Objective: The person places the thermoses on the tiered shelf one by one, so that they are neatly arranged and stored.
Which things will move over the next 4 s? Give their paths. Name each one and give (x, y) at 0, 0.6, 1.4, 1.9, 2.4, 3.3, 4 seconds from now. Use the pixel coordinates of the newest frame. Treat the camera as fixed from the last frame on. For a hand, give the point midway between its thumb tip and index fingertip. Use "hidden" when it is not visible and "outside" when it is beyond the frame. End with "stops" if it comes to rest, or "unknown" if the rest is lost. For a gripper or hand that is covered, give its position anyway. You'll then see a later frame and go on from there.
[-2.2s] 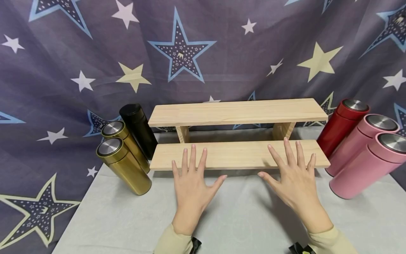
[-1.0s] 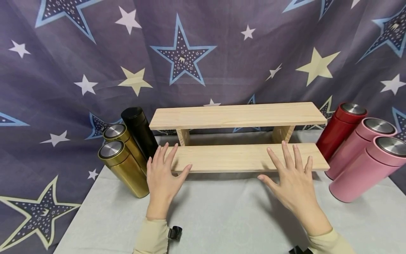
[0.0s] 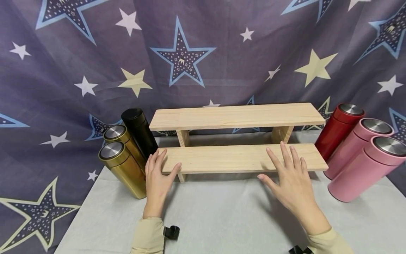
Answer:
pink thermos: (366, 169) (366, 169) (366, 169) (366, 169) (364, 169) (366, 167) (368, 161)
right hand: (258, 161) (281, 158) (373, 178) (367, 173) (363, 168) (363, 165) (365, 156)

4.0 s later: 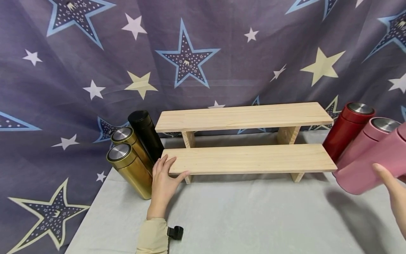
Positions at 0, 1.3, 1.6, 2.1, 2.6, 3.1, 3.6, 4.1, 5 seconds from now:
pink thermos: (379, 162) (329, 132) (321, 127) (314, 116) (310, 101) (302, 89) (297, 80) (293, 77) (289, 80)
right hand: (375, 156) (323, 133) (315, 128) (309, 112) (304, 95) (300, 83) (294, 73) (291, 70) (287, 74)

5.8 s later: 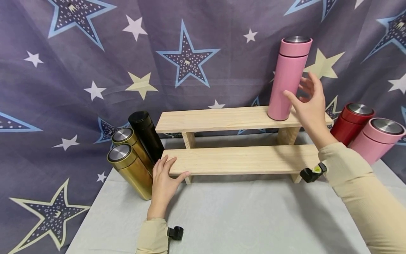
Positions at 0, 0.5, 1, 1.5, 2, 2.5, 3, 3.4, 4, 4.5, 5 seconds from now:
pink thermos: (370, 144) (370, 144) (370, 144) (370, 144) (370, 144) (370, 144) (370, 144) (370, 144) (370, 144) (370, 144) (353, 150)
right hand: (292, 81) (304, 99) (321, 115) (334, 133) (345, 147) (357, 158) (370, 163) (375, 164) (364, 158) (356, 155) (355, 153)

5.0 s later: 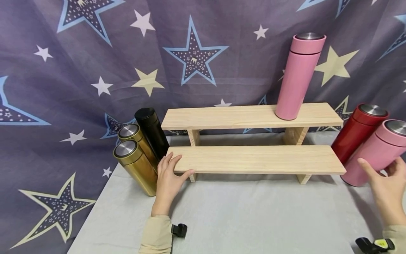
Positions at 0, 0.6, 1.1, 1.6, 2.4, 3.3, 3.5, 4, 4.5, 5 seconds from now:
pink thermos: (376, 152) (374, 152) (378, 157) (385, 160) (381, 149) (365, 141) (359, 138) (339, 134) (320, 132) (303, 124)
right hand: (367, 155) (367, 156) (368, 156) (378, 158) (373, 151) unknown

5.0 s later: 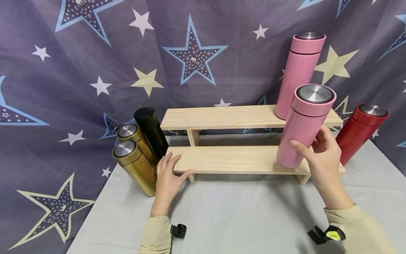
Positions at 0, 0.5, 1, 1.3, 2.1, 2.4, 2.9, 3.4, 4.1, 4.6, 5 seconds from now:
pink thermos: (304, 126) (291, 122) (278, 113) (276, 107) (272, 92) (270, 87) (264, 80) (256, 77) (251, 79) stops
right hand: (295, 129) (284, 125) (271, 117) (268, 110) (265, 94) (264, 89) (257, 81) (250, 78) (246, 78) stops

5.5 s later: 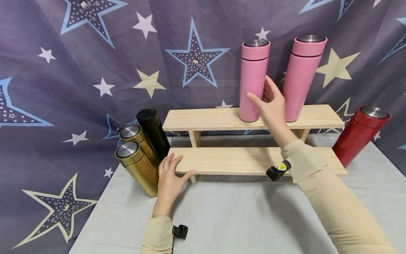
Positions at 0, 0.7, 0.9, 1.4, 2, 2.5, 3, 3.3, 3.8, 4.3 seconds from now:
right hand: (251, 84) (264, 103) (269, 108) (287, 121) (308, 133) (319, 143) (330, 149) (342, 151) (356, 153) (361, 152)

